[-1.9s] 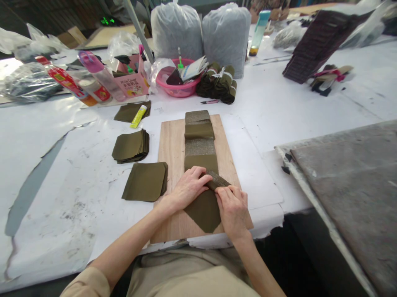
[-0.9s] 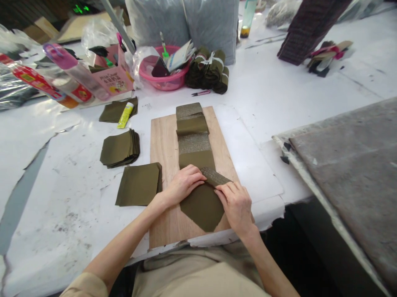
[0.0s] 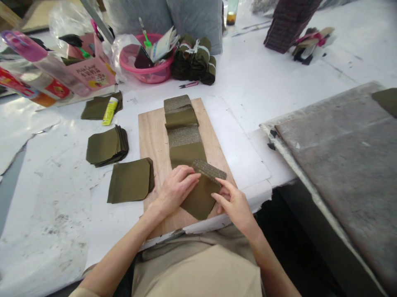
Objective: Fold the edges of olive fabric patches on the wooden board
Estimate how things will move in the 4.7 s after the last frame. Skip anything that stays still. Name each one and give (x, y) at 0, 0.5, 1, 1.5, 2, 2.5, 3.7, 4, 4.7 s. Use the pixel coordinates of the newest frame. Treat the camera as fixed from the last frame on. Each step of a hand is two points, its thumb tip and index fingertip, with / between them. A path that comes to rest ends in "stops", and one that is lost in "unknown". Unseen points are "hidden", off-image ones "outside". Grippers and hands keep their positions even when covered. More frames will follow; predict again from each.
left hand: (196, 182)/(200, 176) (207, 201)/(203, 194) (202, 197)/(200, 196) (199, 193)/(201, 197) (203, 195)/(202, 198) (201, 193)/(200, 197) (201, 195)/(200, 198) (202, 196)/(200, 200) (203, 198)/(201, 201)
right hand: (213, 193)/(214, 180) (209, 198)/(207, 186) stops

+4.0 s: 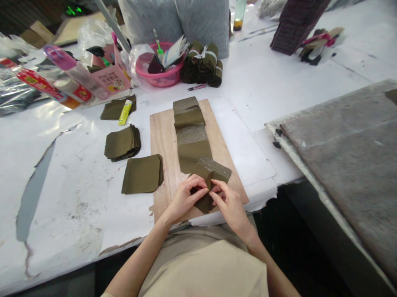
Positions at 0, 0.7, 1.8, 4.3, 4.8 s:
plain olive fabric patch: (202, 186) (202, 185) (202, 186) (128, 194) (156, 194)
olive-brown rounded fabric patch: hidden hidden hidden (203, 191) (279, 152)
left hand: (208, 189)/(206, 193) (209, 192)/(206, 194) (208, 192)/(205, 194) (108, 192)/(118, 193) unknown
right hand: (213, 193)/(211, 182) (213, 193)/(211, 181) (213, 193)/(210, 182) (220, 185)/(221, 187) (322, 158)/(316, 161)

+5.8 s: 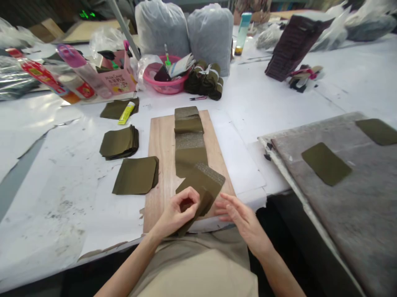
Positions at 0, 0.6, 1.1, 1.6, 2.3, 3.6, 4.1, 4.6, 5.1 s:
plain olive fabric patch: (192, 210) (199, 216) (197, 212) (197, 211) (197, 210) (198, 212) stops
left hand: (198, 205)/(196, 209) (198, 203)/(202, 204) (193, 192)/(200, 185) (193, 191)/(201, 184) (193, 192)/(200, 184) (193, 196)/(203, 188) (197, 199)/(208, 192) (201, 203)/(213, 197) (204, 205)/(217, 201)
right hand: (230, 202)/(223, 195) (212, 203)/(210, 204) (211, 196)/(208, 193) (213, 197)/(206, 190) (214, 199)/(205, 190) (219, 202)/(212, 196) (222, 205)/(216, 199) (225, 209)/(218, 203) (227, 211)/(220, 204)

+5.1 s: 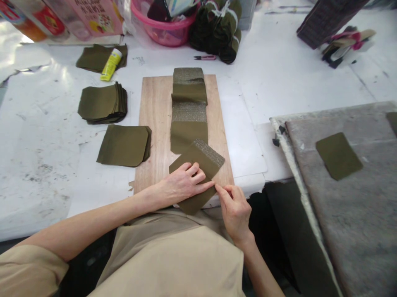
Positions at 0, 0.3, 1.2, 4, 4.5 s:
left hand: (199, 185)/(213, 182) (200, 185)/(217, 184) (191, 182)/(200, 176) unknown
right hand: (222, 193)/(216, 185) (227, 199)/(218, 189) (213, 184)/(216, 188) (205, 178)/(209, 176) (205, 178)/(209, 177)

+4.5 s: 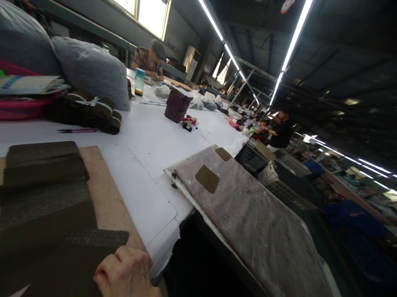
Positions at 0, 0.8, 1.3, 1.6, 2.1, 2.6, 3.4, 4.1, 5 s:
olive fabric patch with grey speckled strip: (74, 266) (68, 287) (70, 286) (60, 292) (60, 292) (67, 287) outside outside outside
right hand: (92, 285)/(101, 277) (91, 277)/(101, 264) (93, 276)/(102, 263) (88, 277)/(97, 268) (93, 259)/(97, 249) (92, 260)/(93, 258) (86, 278)/(89, 278) (91, 270)/(96, 265) (85, 279)/(85, 282)

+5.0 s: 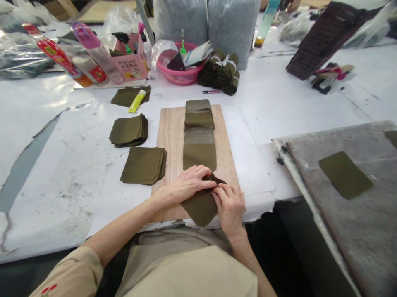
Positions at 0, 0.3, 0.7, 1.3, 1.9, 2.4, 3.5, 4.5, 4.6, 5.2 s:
left hand: (209, 187)/(215, 187) (210, 186)/(208, 187) (200, 176)/(195, 172) (206, 179)/(205, 180) (204, 176)/(207, 175) (200, 175)/(205, 175) (201, 177)/(205, 176) (193, 178)/(202, 172) (197, 183)/(207, 176) (201, 188)/(211, 181)
right hand: (214, 191)/(213, 192) (214, 192)/(212, 192) (214, 192)/(214, 193) (226, 200)/(230, 204) (213, 186)/(211, 181) (216, 187)/(210, 178) (215, 186)/(209, 180) (215, 187)/(209, 181) (214, 186)/(209, 180) (221, 193)/(216, 186)

